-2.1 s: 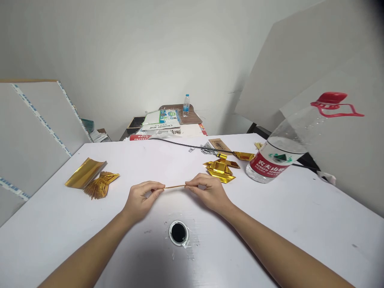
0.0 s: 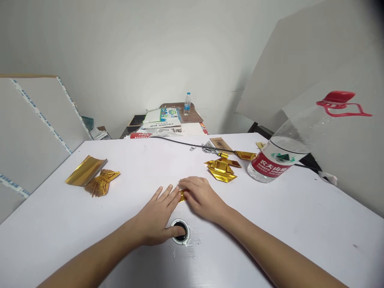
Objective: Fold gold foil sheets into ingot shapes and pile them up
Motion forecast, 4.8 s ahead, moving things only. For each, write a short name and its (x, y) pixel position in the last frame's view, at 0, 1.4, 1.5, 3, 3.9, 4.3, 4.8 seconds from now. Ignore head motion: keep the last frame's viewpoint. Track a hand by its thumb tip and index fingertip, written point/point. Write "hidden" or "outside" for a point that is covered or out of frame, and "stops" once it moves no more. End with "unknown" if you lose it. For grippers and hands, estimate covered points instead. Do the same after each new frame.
folded gold foil ingot: (181, 195) (174, 200) stops
left hand: (186, 236)/(186, 195) (167, 241)/(171, 203) (168, 237)/(171, 203) (169, 225)/(170, 202) (171, 227)/(171, 206) (162, 218)/(167, 205) (136, 196)/(144, 192)
right hand: (185, 195)/(178, 189) (183, 228)/(177, 194) (184, 227)/(178, 193) (181, 229)/(177, 207) (178, 224)/(173, 206) (189, 207)/(182, 207) (188, 194)/(187, 197)

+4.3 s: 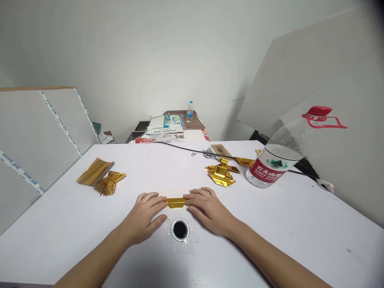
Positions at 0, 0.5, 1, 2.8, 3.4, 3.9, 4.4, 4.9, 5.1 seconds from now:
folded gold foil ingot: (176, 202) (176, 201) (206, 168) stops
gold foil sheet with white back: hidden hidden hidden hidden hidden (120, 173) (170, 172) (180, 185) (185, 186)
stack of gold foil sheets: (95, 172) (95, 172) hidden hidden (122, 176) (118, 178) (120, 175) stops
left hand: (165, 215)/(170, 205) (143, 193)/(150, 190) unknown
right hand: (189, 206)/(184, 206) (189, 194)/(188, 197) (187, 234)/(182, 237) (179, 198)/(178, 198) (180, 199)/(176, 197) (180, 198)/(176, 196) (179, 189)/(175, 182) (188, 180)/(186, 182) (193, 182)/(188, 177)

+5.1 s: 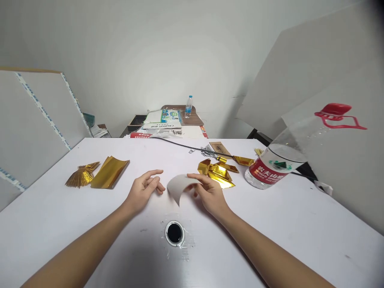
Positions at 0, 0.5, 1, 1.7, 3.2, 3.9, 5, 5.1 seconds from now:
gold foil sheet with white back: (181, 186) (172, 180) (174, 187) (174, 182) (172, 188) (172, 190) (169, 185) (170, 185)
left hand: (159, 177)/(161, 173) (168, 186)/(172, 184) (166, 182)/(169, 182) (165, 180)/(166, 180) (158, 184)/(158, 188) (156, 197)/(167, 202) (161, 181)/(166, 180) (163, 185)/(168, 183)
right hand: (190, 182)/(185, 177) (187, 192)/(179, 187) (184, 185)/(187, 182) (185, 182)/(184, 184) (184, 185)/(186, 190) (184, 204)/(173, 205) (179, 188)/(175, 186) (178, 189)/(174, 186)

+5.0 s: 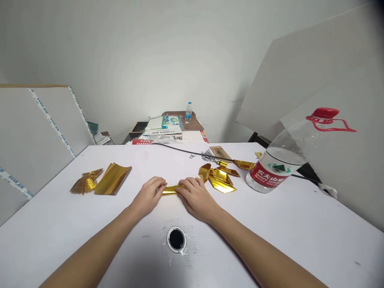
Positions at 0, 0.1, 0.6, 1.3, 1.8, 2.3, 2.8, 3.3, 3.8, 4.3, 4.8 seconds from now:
gold foil sheet with white back: (170, 190) (172, 190) (172, 191) (172, 192) (173, 196) (173, 195) (172, 195) (173, 196) (174, 196) (175, 198) (175, 200)
left hand: (163, 186)/(167, 185) (165, 190)/(170, 188) (168, 200)/(173, 196) (163, 195)/(165, 195) (166, 206)/(166, 209) (164, 201)/(165, 204) (166, 201)/(172, 204) (165, 209)/(168, 212) (163, 202)/(167, 201) (156, 207)/(169, 203) (167, 204)/(172, 207)
right hand: (180, 193)/(176, 191) (179, 194)/(176, 191) (179, 200)/(174, 197) (181, 195)/(180, 193) (183, 203)/(183, 204) (180, 196)/(179, 199) (181, 200)/(172, 202) (184, 209)/(178, 208) (185, 199)/(186, 195) (194, 206)/(184, 203) (182, 199)/(185, 199)

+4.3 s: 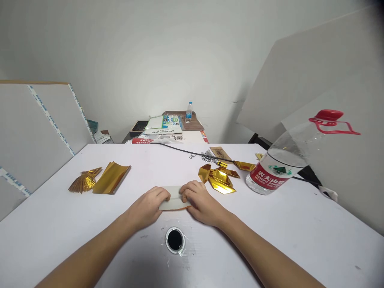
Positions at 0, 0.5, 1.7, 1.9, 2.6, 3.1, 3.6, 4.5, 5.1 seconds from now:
gold foil sheet with white back: (174, 198) (174, 200) (172, 199) (173, 201) (171, 203) (173, 204) (171, 191) stops
left hand: (155, 207)/(168, 203) (166, 205)/(171, 207) (165, 204)/(170, 205) (166, 204)/(168, 206) (168, 205)/(170, 207) (155, 202)/(166, 204) (164, 212)/(176, 207) (175, 230)/(177, 194) (167, 202)/(171, 186)
right hand: (193, 207)/(184, 203) (182, 200)/(184, 200) (181, 197)/(178, 197) (183, 196)/(178, 197) (178, 211)/(170, 201) (186, 201)/(188, 206) (174, 217)/(167, 203) (180, 215)/(173, 211) (175, 211)/(175, 203)

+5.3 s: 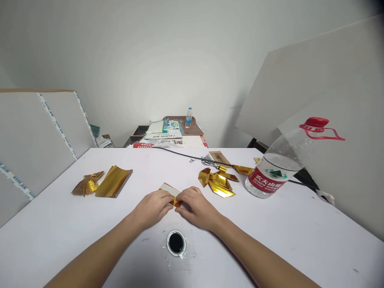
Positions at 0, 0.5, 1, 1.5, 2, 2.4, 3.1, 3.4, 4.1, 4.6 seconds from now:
left hand: (170, 205)/(176, 204) (170, 207)/(174, 210) (168, 208)/(171, 211) (169, 208)/(170, 210) (167, 203)/(170, 207) (166, 203)/(166, 208) (166, 204)/(163, 208) (167, 203)/(163, 208) (166, 203)/(162, 209) (162, 203)/(164, 200)
right hand: (177, 210)/(177, 205) (175, 214)/(178, 209) (178, 211)/(179, 211) (185, 209)/(178, 210) (184, 212)/(179, 213) (182, 216)/(177, 214) (181, 219)/(169, 212) (181, 219)/(170, 211) (179, 217)/(171, 213) (182, 215)/(174, 214)

